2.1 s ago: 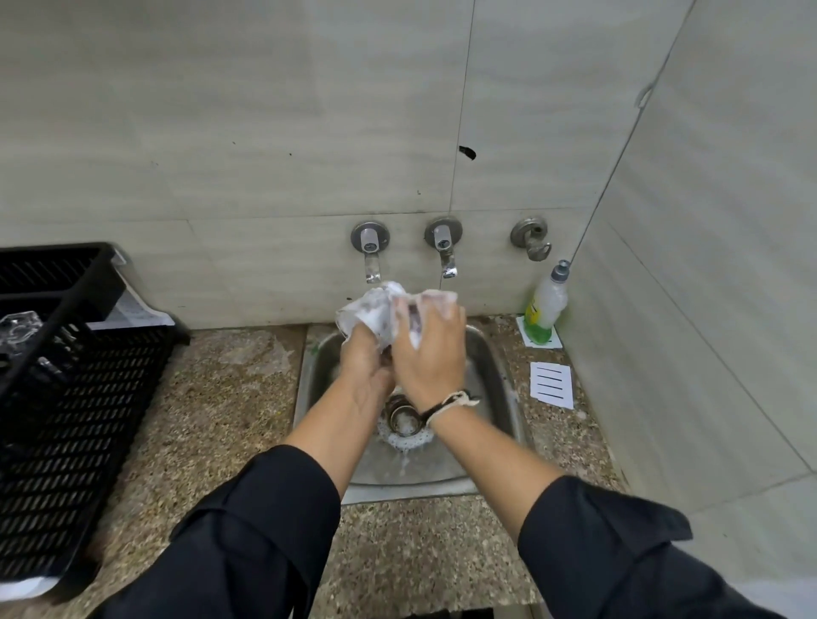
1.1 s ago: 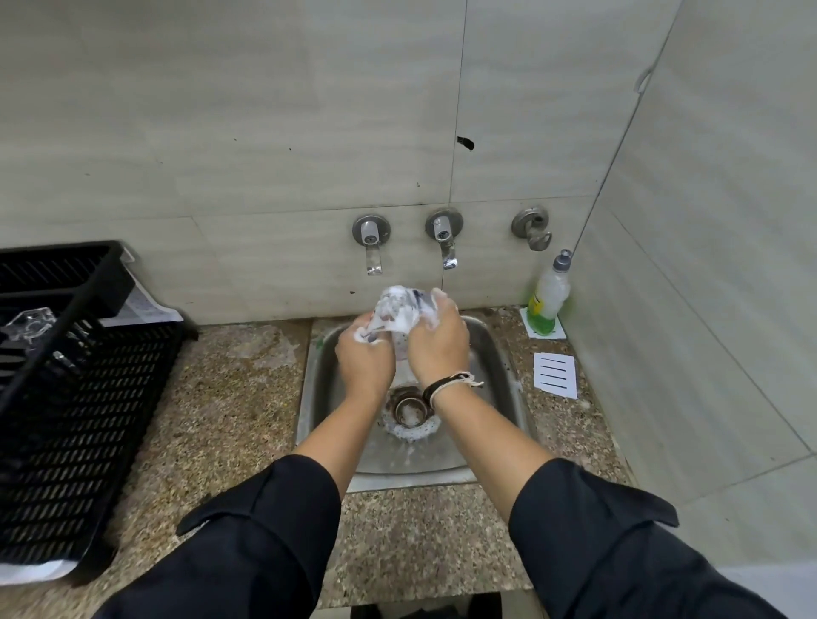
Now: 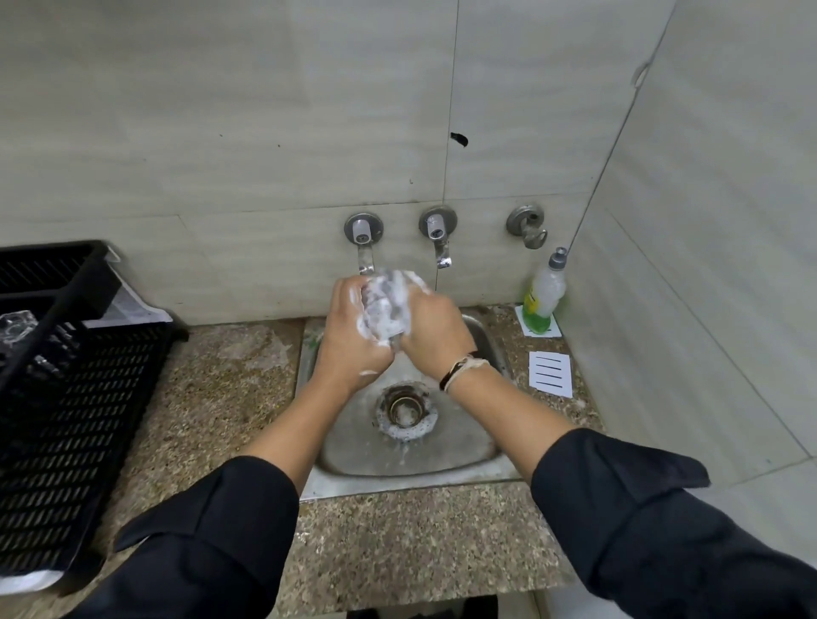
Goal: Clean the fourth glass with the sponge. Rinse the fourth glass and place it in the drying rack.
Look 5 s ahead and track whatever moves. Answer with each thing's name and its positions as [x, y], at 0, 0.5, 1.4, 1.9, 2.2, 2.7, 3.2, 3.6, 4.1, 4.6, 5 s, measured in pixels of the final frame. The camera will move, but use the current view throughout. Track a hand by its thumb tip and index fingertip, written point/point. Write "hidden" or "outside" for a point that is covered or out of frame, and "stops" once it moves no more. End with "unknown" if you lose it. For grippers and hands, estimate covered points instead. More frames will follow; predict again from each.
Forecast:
small clear drinking glass: [382, 306] [387, 303] [383, 290] [386, 318] [375, 310] [379, 292] [388, 317] [389, 313] [394, 336] [439, 353] [435, 323]
thin gray scouring sponge: [400, 295] [399, 291] [396, 279] [413, 289] [400, 312] [397, 315] [395, 318] [442, 330] [496, 343] [556, 367] [556, 364]
left hand: [389, 325]/[380, 295] [390, 312]/[386, 286] [392, 286]/[380, 286] [395, 315]/[403, 311] [370, 292]/[388, 299] [378, 283]/[382, 289] [374, 303]/[379, 303] [379, 301]/[381, 300] [379, 321]/[388, 325] [433, 337]/[437, 339] [426, 302]/[437, 310]
right hand: [407, 326]/[400, 282] [404, 318]/[399, 289] [406, 304]/[393, 279] [419, 309]/[412, 285] [409, 328]/[394, 312] [387, 302]/[382, 305] [389, 339]/[373, 339] [390, 334]/[378, 332] [494, 354]/[486, 335] [553, 378]/[559, 380] [445, 235]/[462, 250]

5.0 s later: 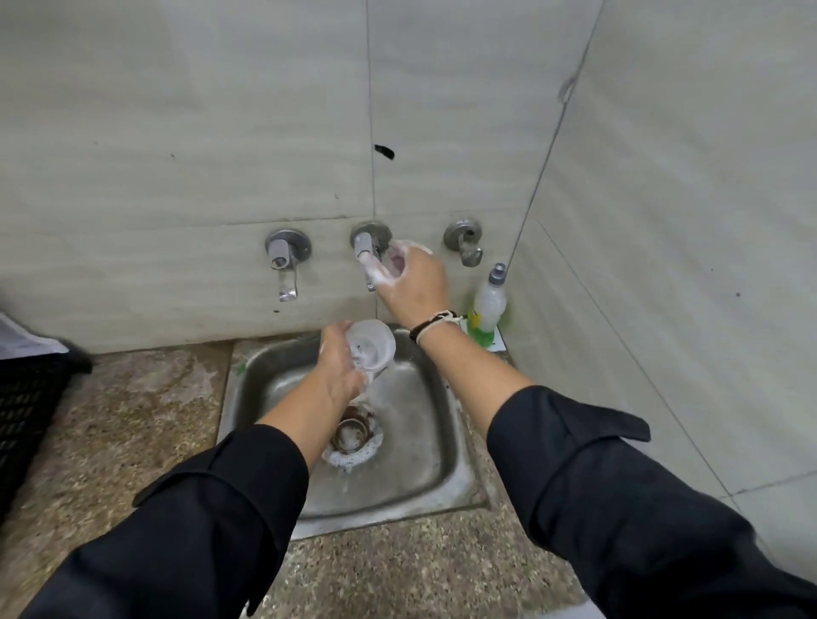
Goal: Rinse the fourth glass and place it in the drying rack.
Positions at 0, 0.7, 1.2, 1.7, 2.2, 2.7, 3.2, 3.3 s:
small clear drinking glass: [369, 346] [350, 342] [354, 344] [360, 332] [358, 340] [362, 323] [358, 316] [358, 315]
left hand: [358, 324]/[372, 331] [337, 318]/[352, 327] [340, 322]/[357, 331] [360, 291]/[372, 300] [357, 309]/[372, 313] [353, 291]/[357, 299] [342, 282]/[365, 311] [337, 284]/[358, 316]
right hand: [368, 257]/[389, 272] [385, 244]/[368, 246] [364, 322]/[361, 310] [373, 319]/[369, 315] [364, 316]/[353, 304] [355, 285]/[367, 301] [370, 317]/[371, 320] [370, 327]/[371, 312]

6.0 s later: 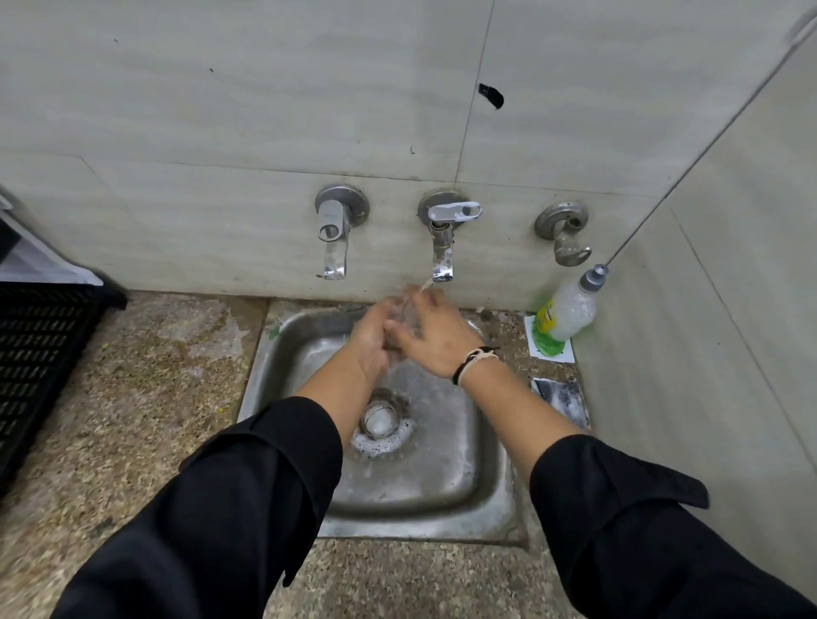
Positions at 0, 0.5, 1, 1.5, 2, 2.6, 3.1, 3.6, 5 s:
small clear drinking glass: hidden [432, 316] [427, 293] [423, 300] [420, 315] [421, 307] [424, 305] [419, 304] hidden
right hand: [390, 324]/[409, 294] [416, 340]/[444, 301] [433, 376]/[404, 326] [403, 298]/[410, 302] [413, 302]/[431, 294] [420, 353]/[418, 295] [422, 355]/[411, 301] [427, 351]/[413, 301] [398, 330]/[411, 280]

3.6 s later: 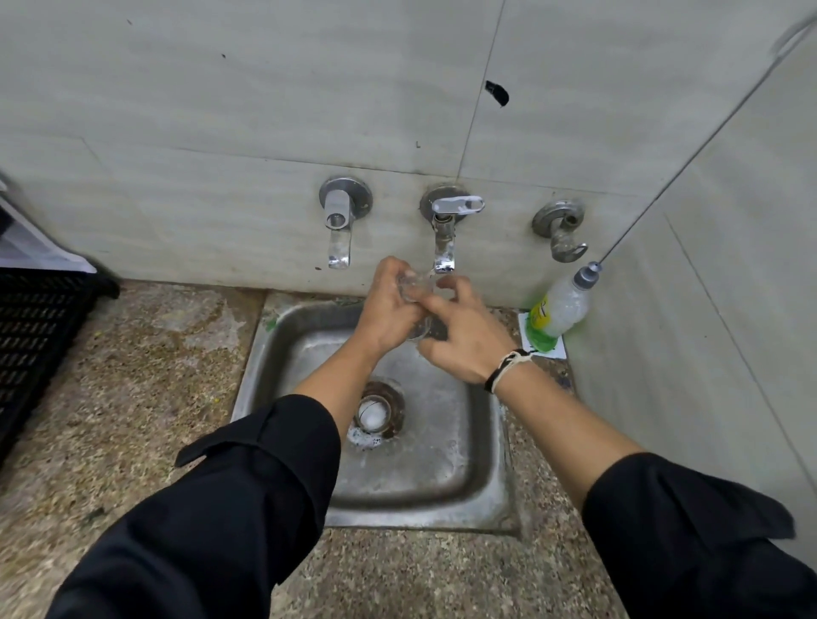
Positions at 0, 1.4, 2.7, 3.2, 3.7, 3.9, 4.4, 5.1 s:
left hand: [434, 301]/[416, 278] [408, 265]/[424, 274] [395, 283]/[416, 278] [406, 281]/[420, 279] [402, 286]/[419, 283] [399, 284]/[416, 280] [392, 283]/[410, 274] [416, 273]/[441, 281]
right hand: [428, 341]/[414, 292] [398, 321]/[411, 273] [416, 349]/[398, 310] [425, 346]/[410, 309] [411, 331]/[403, 298] [424, 329]/[409, 295] [428, 338]/[406, 304] [435, 315]/[423, 312]

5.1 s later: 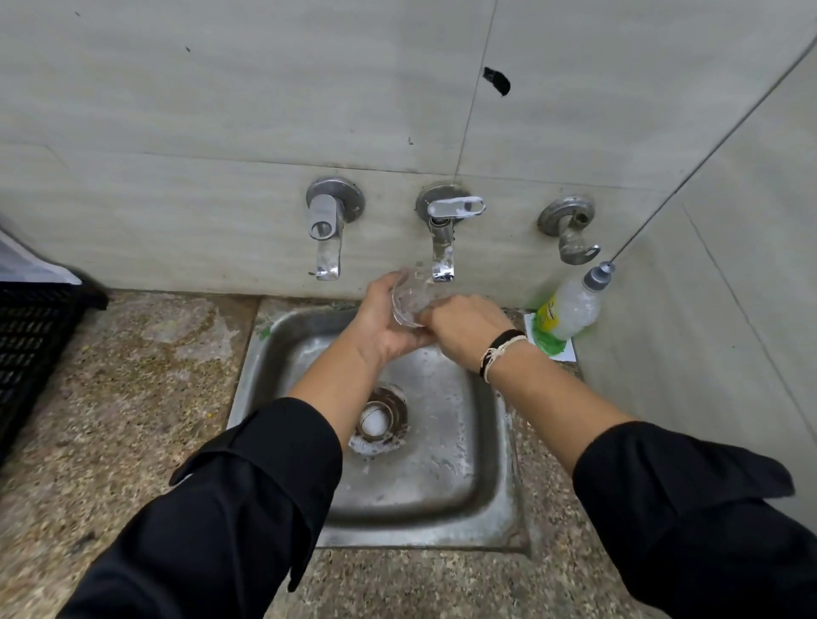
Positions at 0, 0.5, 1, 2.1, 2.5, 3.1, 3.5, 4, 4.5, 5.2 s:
small clear drinking glass: [417, 297] [429, 296] [411, 292] [426, 292] [437, 302] [415, 300] [422, 314] [411, 307] [424, 301] [425, 310]
left hand: [414, 278]/[441, 286] [413, 284]/[421, 287] [403, 283]/[419, 290] [412, 283]/[431, 285] [415, 301]/[450, 299] [413, 284]/[431, 295] [412, 296]/[433, 308] [386, 298]/[420, 303] [414, 291]/[445, 293] [415, 301]/[443, 300]
right hand: [434, 324]/[422, 320] [421, 356]/[410, 330] [396, 345]/[401, 332] [424, 342]/[414, 318] [427, 347]/[418, 331] [427, 354]/[415, 334] [434, 363]/[417, 336] [396, 371]/[399, 348] [444, 352]/[423, 336] [435, 371]/[412, 345]

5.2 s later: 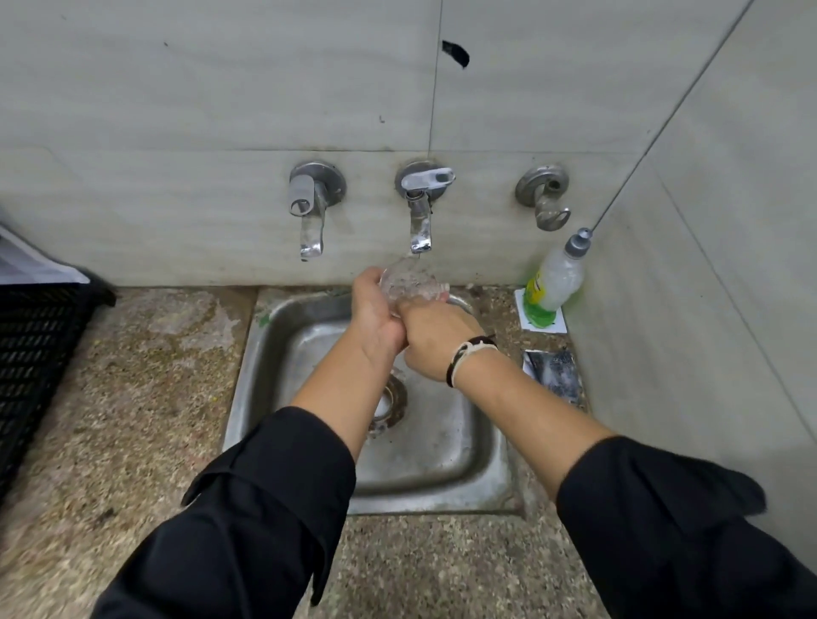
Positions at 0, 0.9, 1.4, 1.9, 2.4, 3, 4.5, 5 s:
small clear drinking glass: [410, 282] [407, 277] [406, 281] [404, 270] [407, 299] [397, 290] [388, 280] [389, 280]
left hand: [400, 274]/[426, 271] [398, 265]/[418, 268] [382, 274]/[417, 278] [393, 250]/[420, 256] [412, 280]/[409, 283] [412, 302]/[406, 275] [384, 247]/[402, 256] [373, 229]/[387, 258]
right hand: [421, 338]/[399, 317] [416, 335]/[403, 312] [401, 331]/[392, 307] [424, 306]/[413, 296] [424, 276]/[430, 284] [408, 315]/[397, 263] [400, 241]/[397, 271] [410, 261]/[406, 273]

